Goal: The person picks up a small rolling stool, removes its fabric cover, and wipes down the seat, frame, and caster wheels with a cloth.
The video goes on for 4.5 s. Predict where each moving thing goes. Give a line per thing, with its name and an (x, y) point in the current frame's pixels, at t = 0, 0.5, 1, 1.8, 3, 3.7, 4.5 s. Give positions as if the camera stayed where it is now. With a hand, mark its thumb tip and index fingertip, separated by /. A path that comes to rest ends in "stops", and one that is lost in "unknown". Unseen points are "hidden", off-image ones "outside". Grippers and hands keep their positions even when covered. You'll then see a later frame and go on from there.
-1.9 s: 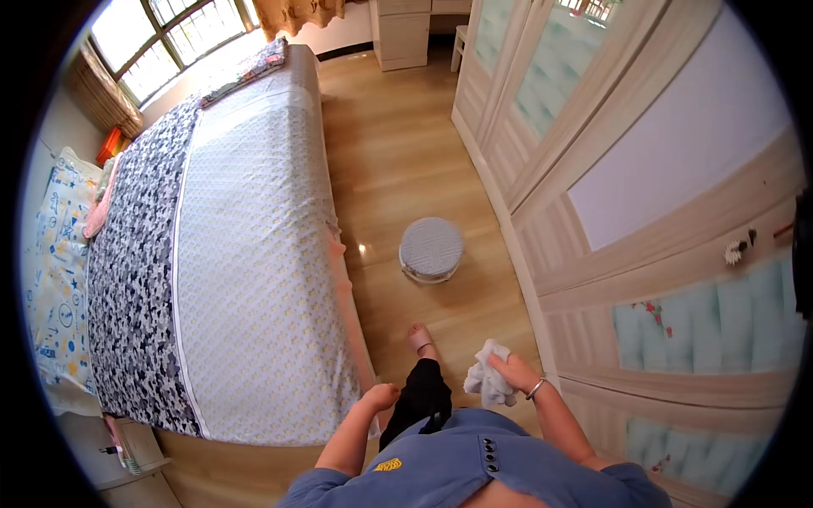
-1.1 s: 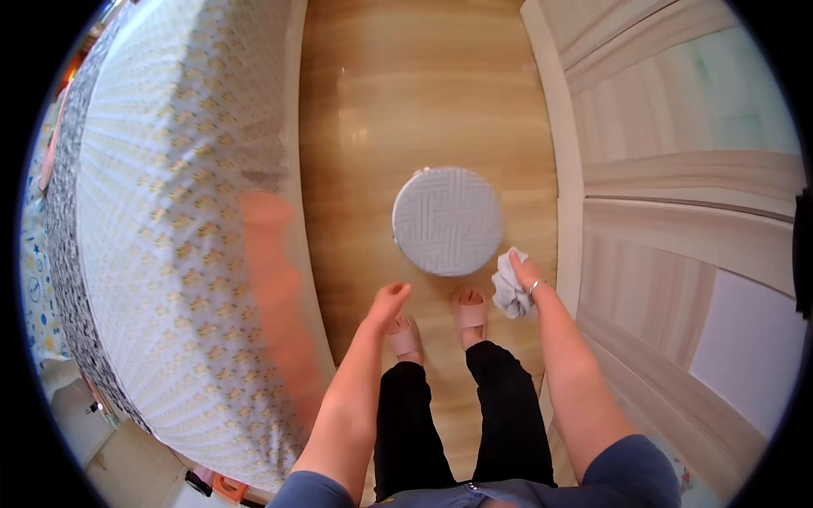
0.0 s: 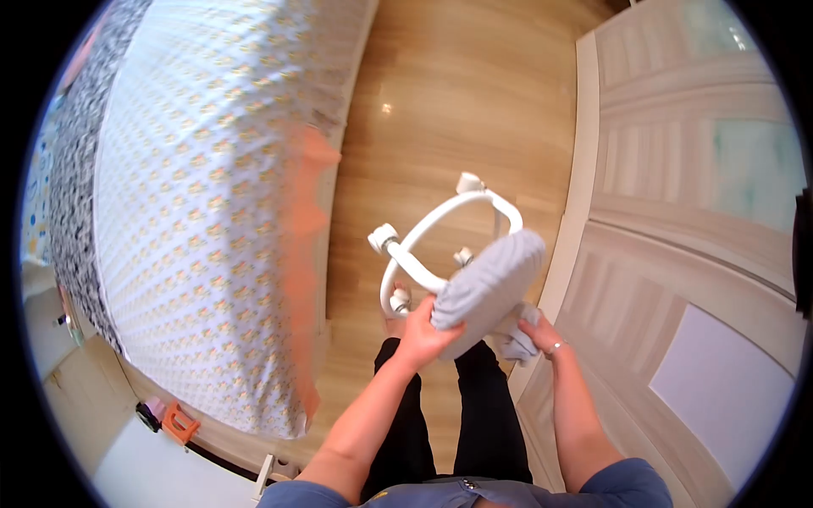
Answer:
white rolling stool with gray fabric cover: (464, 271) (377, 426) (359, 498) outside outside (188, 502) (159, 484)
light gray cleaning cloth: (516, 335) (427, 467) outside outside outside (175, 505) (150, 488)
left hand: (465, 326)/(454, 294) (433, 487)/(418, 467) outside outside outside outside/(186, 507) (165, 498)/(160, 492)
right hand: (518, 318)/(520, 308) (412, 500)/(443, 454) outside outside outside (174, 507)/(171, 499) (147, 487)/(145, 482)

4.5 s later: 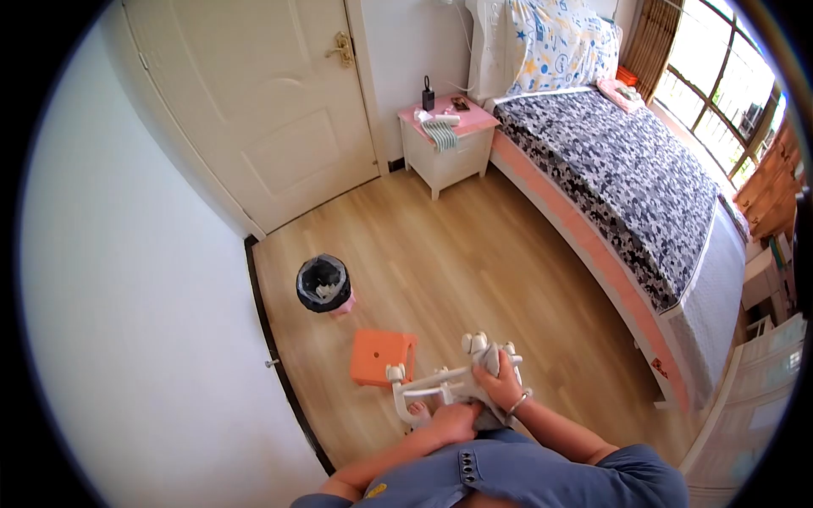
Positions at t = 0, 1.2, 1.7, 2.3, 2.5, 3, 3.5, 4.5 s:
white rolling stool with gray fabric cover: (451, 394) (335, 349) (359, 376) (411, 413) (421, 418) (432, 411) (435, 403) outside
light gray cleaning cloth: (483, 375) (376, 351) (409, 378) (461, 450) (467, 457) (463, 457) (460, 435) outside
left hand: (473, 431)/(476, 409) (316, 381)/(331, 372) (334, 409)/(352, 399) (382, 445)/(399, 436) (388, 443)/(411, 439) (391, 426)/(412, 425) (390, 380)/(408, 392) (376, 487)/(387, 499)
right hand: (475, 365)/(480, 352) (376, 328)/(378, 342) (391, 376)/(402, 380) (478, 444)/(467, 442) (485, 451)/(471, 449) (485, 455)/(474, 452) (451, 416)/(451, 430) outside

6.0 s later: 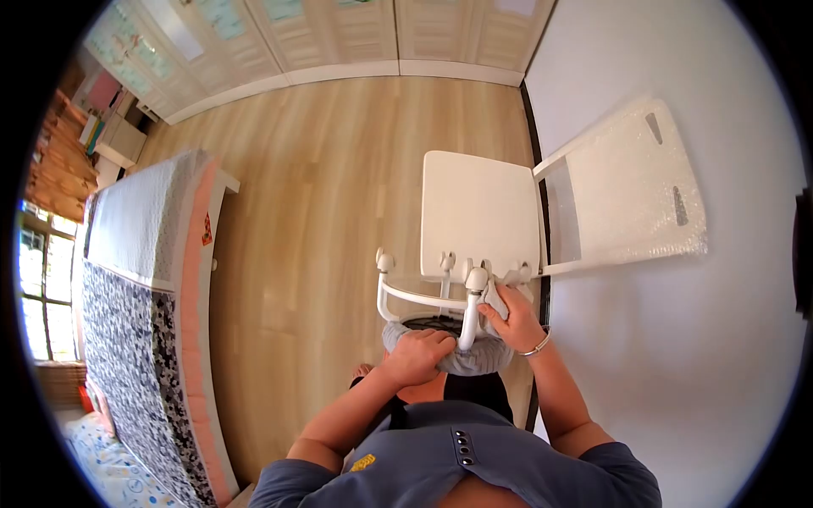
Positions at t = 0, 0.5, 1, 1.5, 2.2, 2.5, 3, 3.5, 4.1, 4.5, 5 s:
white rolling stool with gray fabric cover: (448, 317) (473, 216) (458, 212) (459, 219) (462, 225) (466, 228) (466, 237) (466, 242) (453, 294) (433, 313) (438, 294)
light gray cleaning cloth: (497, 298) (511, 220) (490, 223) (488, 250) (483, 255) (477, 263) (475, 267) (491, 266) (490, 292) (453, 289) (465, 282)
left hand: (439, 362)/(447, 347) (465, 260)/(469, 251) (458, 255)/(459, 250) (453, 259)/(453, 256) (451, 261)/(454, 255) (446, 262)/(453, 252) (447, 275)/(457, 263) (459, 275)/(461, 271) (438, 278)/(450, 290) (421, 287)/(436, 302) (427, 263)/(435, 283)
right hand: (477, 308)/(489, 299) (496, 229)/(507, 226) (477, 256)/(489, 231) (485, 264)/(497, 249) (458, 276)/(473, 265) (453, 277)/(467, 270) (452, 279)/(467, 275) (483, 280)/(494, 267) (485, 285)/(490, 281) (444, 295)/(453, 290) (460, 285)/(464, 273)

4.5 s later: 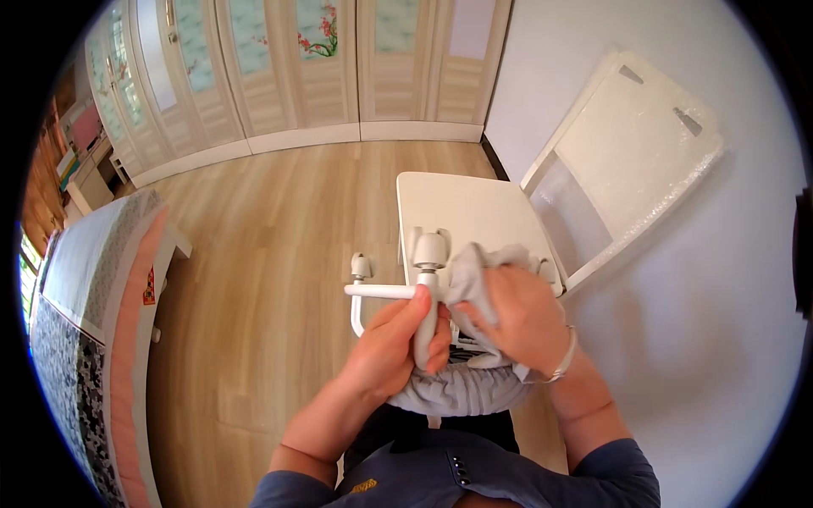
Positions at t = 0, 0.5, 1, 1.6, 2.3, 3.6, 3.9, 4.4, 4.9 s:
white rolling stool with gray fabric cover: (445, 340) (447, 310) (443, 318) (445, 314) (300, 388) (236, 462) (224, 444) (230, 469) (240, 454)
light gray cleaning cloth: (479, 283) (494, 274) (449, 263) (446, 255) (363, 324) (234, 403) (215, 389) (213, 422) (190, 426)
left hand: (413, 283)/(447, 316) (418, 249)/(438, 288) (408, 263)/(434, 299) (415, 259)/(438, 298) (233, 365)/(266, 377) (208, 468)/(212, 458) (207, 457)/(213, 453) (207, 470)/(216, 469) (221, 456)/(225, 454)
right hand: (461, 299)/(478, 285) (485, 284)/(489, 257) (447, 287)/(455, 271) (444, 280)/(447, 261) (347, 309)/(351, 291) (226, 397)/(213, 377) (207, 388)/(205, 372) (207, 423)/(198, 406) (198, 434)/(192, 421)

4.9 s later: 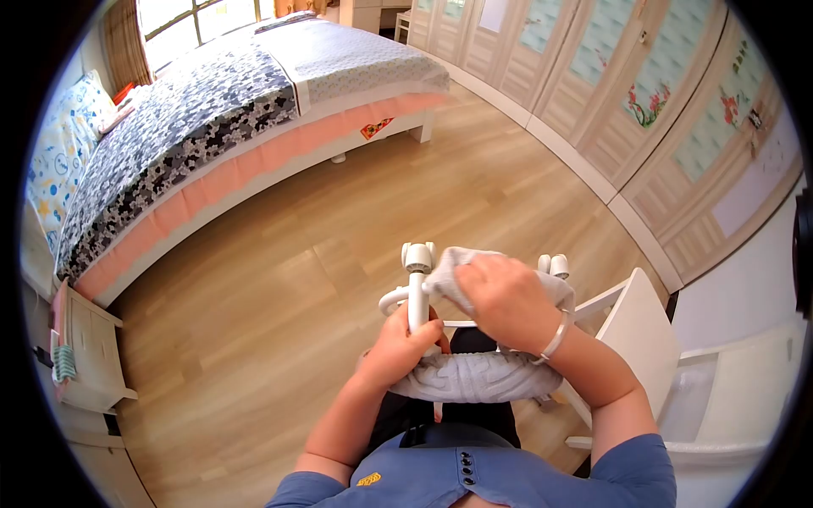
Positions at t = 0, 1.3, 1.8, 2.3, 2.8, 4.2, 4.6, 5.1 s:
light gray cleaning cloth: (460, 276) (591, 284) (558, 280) (539, 323) (562, 297) (586, 273) (608, 261) (566, 280)
left hand: (438, 321)/(438, 321) (401, 331)/(400, 323) (405, 323)/(404, 314) (405, 322)/(405, 316) (403, 323)/(401, 315) (398, 323)/(399, 320) (399, 326)/(399, 322) (392, 326)/(393, 319)
right hand: (459, 289)/(468, 275) (594, 308)/(588, 286) (558, 285)/(561, 270) (524, 371)/(529, 343) (579, 306)/(564, 288) (583, 275)/(583, 254) (630, 224)/(612, 225) (586, 283)/(567, 269)

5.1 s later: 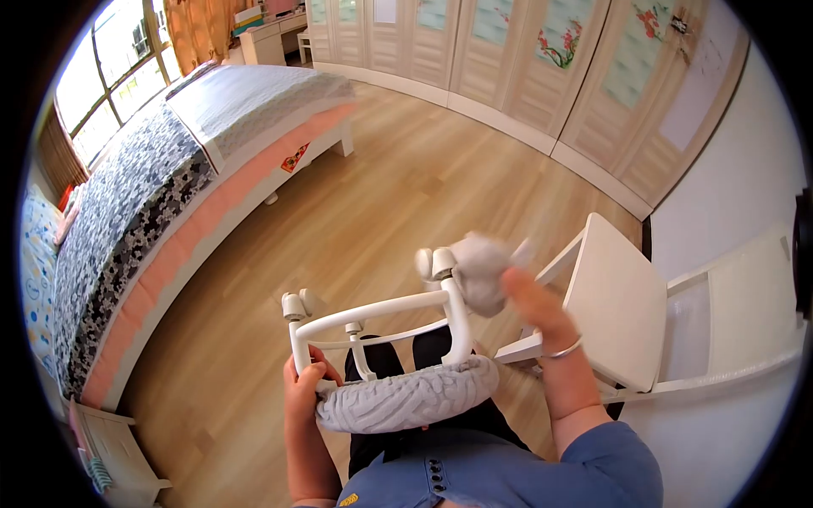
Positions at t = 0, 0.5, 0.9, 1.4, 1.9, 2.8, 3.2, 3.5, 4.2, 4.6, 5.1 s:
white rolling stool with gray fabric cover: (394, 358) (398, 364) (416, 368) (394, 371) (397, 357) (385, 375) (376, 385) (375, 389) (371, 383) (374, 374) (372, 377)
light gray cleaning cloth: (483, 271) (489, 293) (471, 312) (412, 318) (387, 295) (405, 261) (352, 297) (355, 314) (353, 299) (394, 268) (397, 268)
left hand: (319, 368)/(321, 359) (321, 368)/(323, 358) (308, 351)/(288, 336) (361, 345)/(341, 355) (331, 304)/(334, 328) (371, 335)/(347, 285) (384, 343)/(361, 288) (386, 344)/(362, 297) (380, 337)/(351, 299) (370, 326)/(344, 291) (357, 324)/(343, 296)
right hand: (503, 269)/(484, 256) (482, 300)/(475, 280) (457, 328)/(472, 311) (428, 322)/(426, 300) (393, 340)/(376, 324) (434, 255)/(416, 242) (361, 305)/(364, 296) (383, 318)/(369, 309) (373, 328)/(363, 313) (420, 271)/(410, 257) (424, 273)/(417, 257)

